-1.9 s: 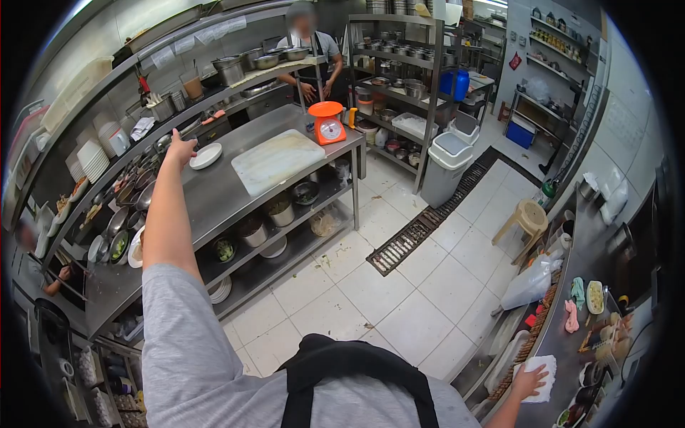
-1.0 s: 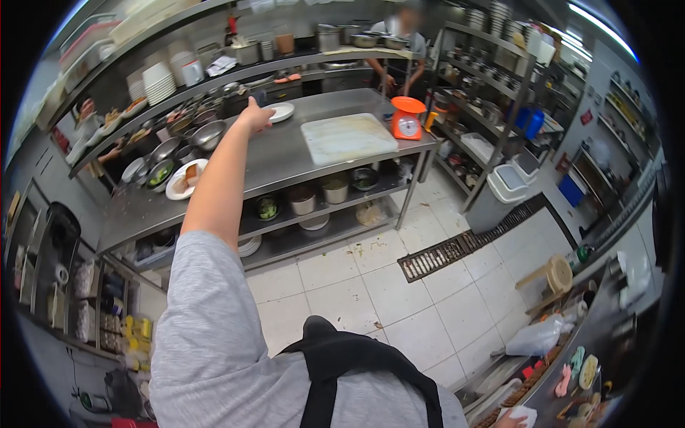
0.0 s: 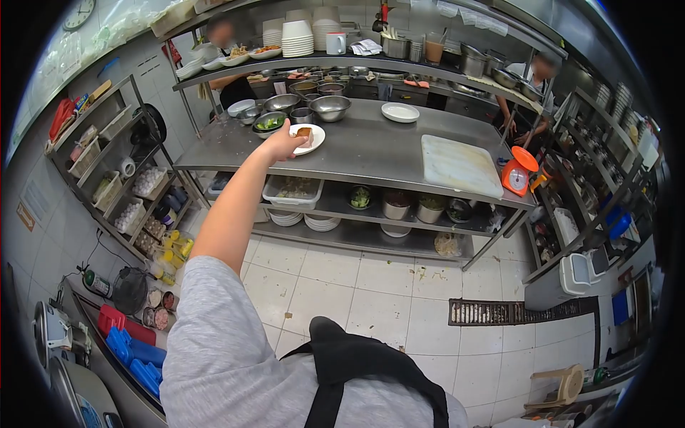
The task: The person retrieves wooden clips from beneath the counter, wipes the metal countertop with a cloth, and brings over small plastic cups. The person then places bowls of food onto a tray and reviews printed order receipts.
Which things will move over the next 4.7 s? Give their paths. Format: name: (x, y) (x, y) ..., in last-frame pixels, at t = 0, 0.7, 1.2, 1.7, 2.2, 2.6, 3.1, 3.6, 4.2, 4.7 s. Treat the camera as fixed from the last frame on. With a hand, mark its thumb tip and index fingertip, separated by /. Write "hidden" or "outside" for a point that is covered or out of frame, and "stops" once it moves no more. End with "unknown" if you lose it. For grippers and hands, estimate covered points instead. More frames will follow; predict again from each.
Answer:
left hand: (308, 139)/(285, 120) (329, 115)/(316, 91) (467, 342)/(474, 333) unknown

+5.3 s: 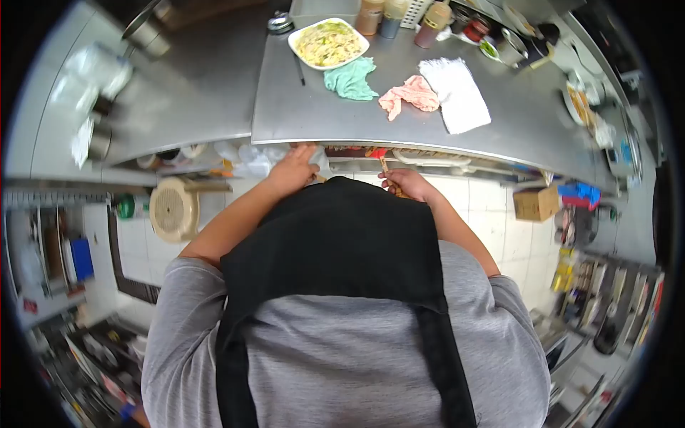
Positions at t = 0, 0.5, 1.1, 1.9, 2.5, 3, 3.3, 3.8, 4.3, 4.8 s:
bunch of wooden clips: (391, 180) (355, 178) (370, 182) (386, 207) (404, 202) (417, 198) (446, 182) (469, 167) (462, 198) (391, 216)
wooden clip: (348, 181) (312, 168) (309, 168) (313, 172) (336, 186) (339, 169) (347, 158) stops
left hand: (309, 176)/(319, 169) (308, 172)/(309, 168) (307, 173)/(304, 170) (315, 177)/(318, 171) (328, 187)/(340, 180) (342, 173)/(353, 164) (355, 166)/(354, 157) (358, 164)/(342, 162) (356, 163)/(342, 169) (356, 165)/(340, 169)
right hand: (387, 170)/(380, 173) (349, 164)/(343, 165) (385, 160)/(370, 164) (419, 187)/(390, 180) (349, 190)/(342, 196) (420, 192)/(412, 192) (449, 175)/(442, 177) (470, 162)/(464, 164) (494, 179)/(464, 167) (412, 207)/(408, 201)

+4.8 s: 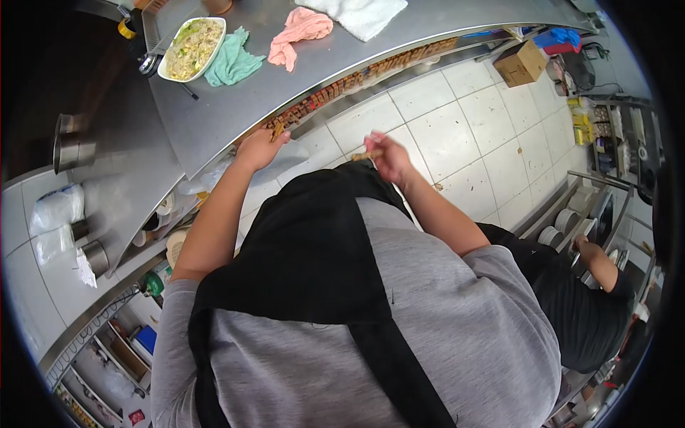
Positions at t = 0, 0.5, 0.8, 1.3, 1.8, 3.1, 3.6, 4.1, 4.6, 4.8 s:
bunch of wooden clips: (362, 156) (354, 191) (309, 159) (251, 144) hidden (431, 65) (420, 55) hidden hidden hidden
wooden clip: (278, 131) (266, 167) (247, 169) (246, 171) (245, 170) hidden hidden (377, 104) (394, 98) (384, 106)
left hand: (289, 133)/(280, 146) (269, 169)/(272, 155) (251, 171)/(248, 161) (248, 176)/(243, 169) (247, 175)/(243, 168) (301, 119)/(301, 95) (345, 110)/(342, 95) (362, 82)/(370, 90) (377, 99)/(381, 101) (372, 118)/(373, 115)
right hand: (377, 136)/(371, 131) (358, 197)/(360, 196) (309, 168)/(309, 163) (248, 146)/(253, 147) (252, 151)/(259, 153) (432, 62)/(426, 68) (421, 57)/(417, 60) (390, 104)/(380, 125) (393, 114)/(388, 122) (375, 118)/(369, 125)

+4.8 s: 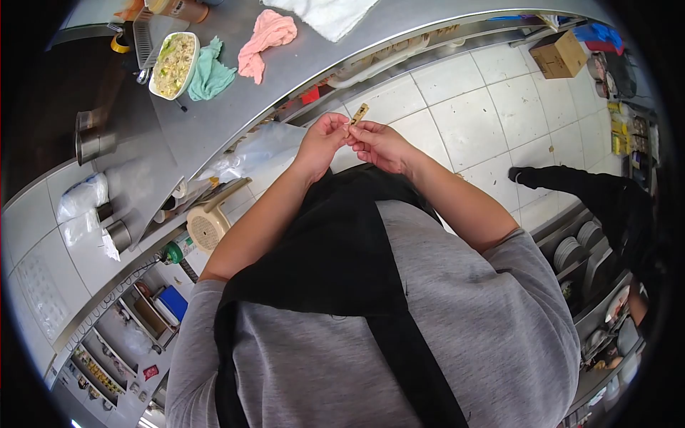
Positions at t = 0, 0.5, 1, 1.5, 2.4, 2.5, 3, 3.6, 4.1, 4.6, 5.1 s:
white cloth: (326, 13) (326, 13) (326, 13) (326, 13) outside outside outside outside outside (323, 72) (251, 110)
pink cloth: (265, 42) (265, 42) (265, 42) (265, 42) (265, 42) (265, 42) (265, 42) (265, 42) (245, 100) (205, 108) (186, 60)
green cloth: (211, 72) (211, 72) (211, 72) (211, 72) (211, 72) (211, 72) (211, 72) (211, 72) (211, 72) (213, 78) (197, 24)
wooden clip: (359, 114) (318, 130) (294, 115) (280, 117) hidden hidden hidden hidden hidden hidden hidden
squeeze bottle of dark red sauce: outside outside outside outside outside outside (166, 6) outside outside stops
left hand: (347, 126)/(349, 122) (285, 113)/(273, 107) (284, 112)/(281, 106) (278, 139)/(270, 117) outside outside outside outside (237, 98)/(220, 90) (196, 109)/(185, 97) (179, 52)/(173, 47)
right hand: (351, 125)/(348, 132) (324, 140)/(322, 143) (304, 124)/(303, 125) (303, 126)/(309, 116) outside outside outside outside outside (328, 88)/(293, 85) (238, 148)/(214, 131)

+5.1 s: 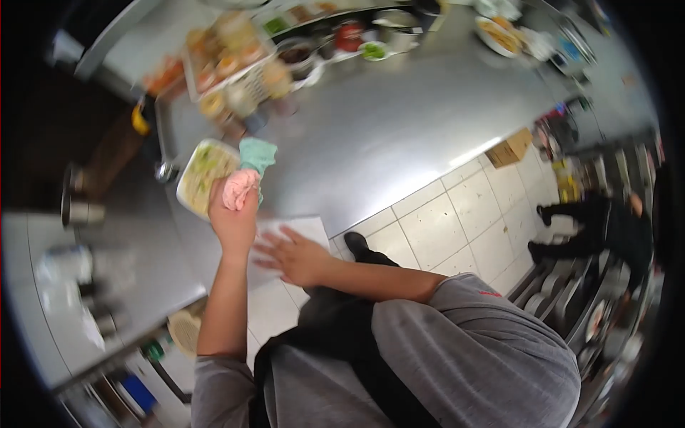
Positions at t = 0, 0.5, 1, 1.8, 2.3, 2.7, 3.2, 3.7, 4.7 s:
white cloth: (289, 246) (413, 107) (532, 81) (444, 88) (466, 120) (400, 164) (415, 153) (527, 81) (536, 77)
pink cloth: (241, 188) (327, 123) (322, 125) (318, 124) (332, 146) (319, 162) stops
green cloth: (257, 154) (334, 102) (328, 106) (324, 106) (329, 112) stops
clear plastic bag of yellow food: hidden (520, 39) (520, 39) (520, 39) (520, 39) (520, 39) (520, 39) (520, 39) (541, 25)
left hand: (253, 188)/(246, 180) (347, 122)/(340, 112) (344, 122)/(335, 105) (349, 115)/(328, 106) (344, 150)/(339, 131) (400, 159)/(385, 143) (417, 131)/(395, 118) (539, 91)/(536, 76) (553, 21)/(541, 9)
right hand: (281, 281)/(259, 262) (401, 121)/(390, 100) (523, 81)/(529, 77) (432, 102)/(429, 79) (452, 129)/(456, 105) (383, 198)/(374, 166) (551, 155)/(546, 153) (549, 86)/(550, 82) outside

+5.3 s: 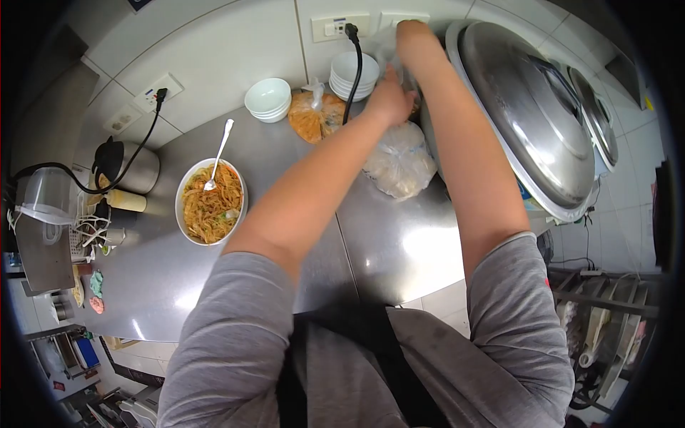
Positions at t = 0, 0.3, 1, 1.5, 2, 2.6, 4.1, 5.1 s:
white cloth: (268, 281) (268, 281) (355, 257) (537, 224) (393, 272) (222, 297) (72, 304) (65, 303)
clear plastic bag of yellow food: (398, 80) (394, 99) (394, 99) (394, 99) (394, 99) hidden hidden hidden
metal pot with paper receipts: (57, 312) (57, 312) (57, 312) (57, 312) (57, 312) (57, 312) (57, 312) (53, 327)
left hand: (411, 95)/(389, 72) (286, 246)/(296, 239) (282, 274)/(282, 259) (434, 260)/(444, 251) (270, 338)/(270, 330) (180, 408)/(175, 404) (73, 352)/(71, 349) (55, 335)/(55, 332)
right hand: (402, 40)/(400, 32) (388, 214)/(385, 201) (370, 285)/(372, 253) (526, 213)/(542, 215) (360, 278)/(382, 245) (208, 295)/(203, 268) (65, 314)/(61, 303) (62, 316)/(58, 307)

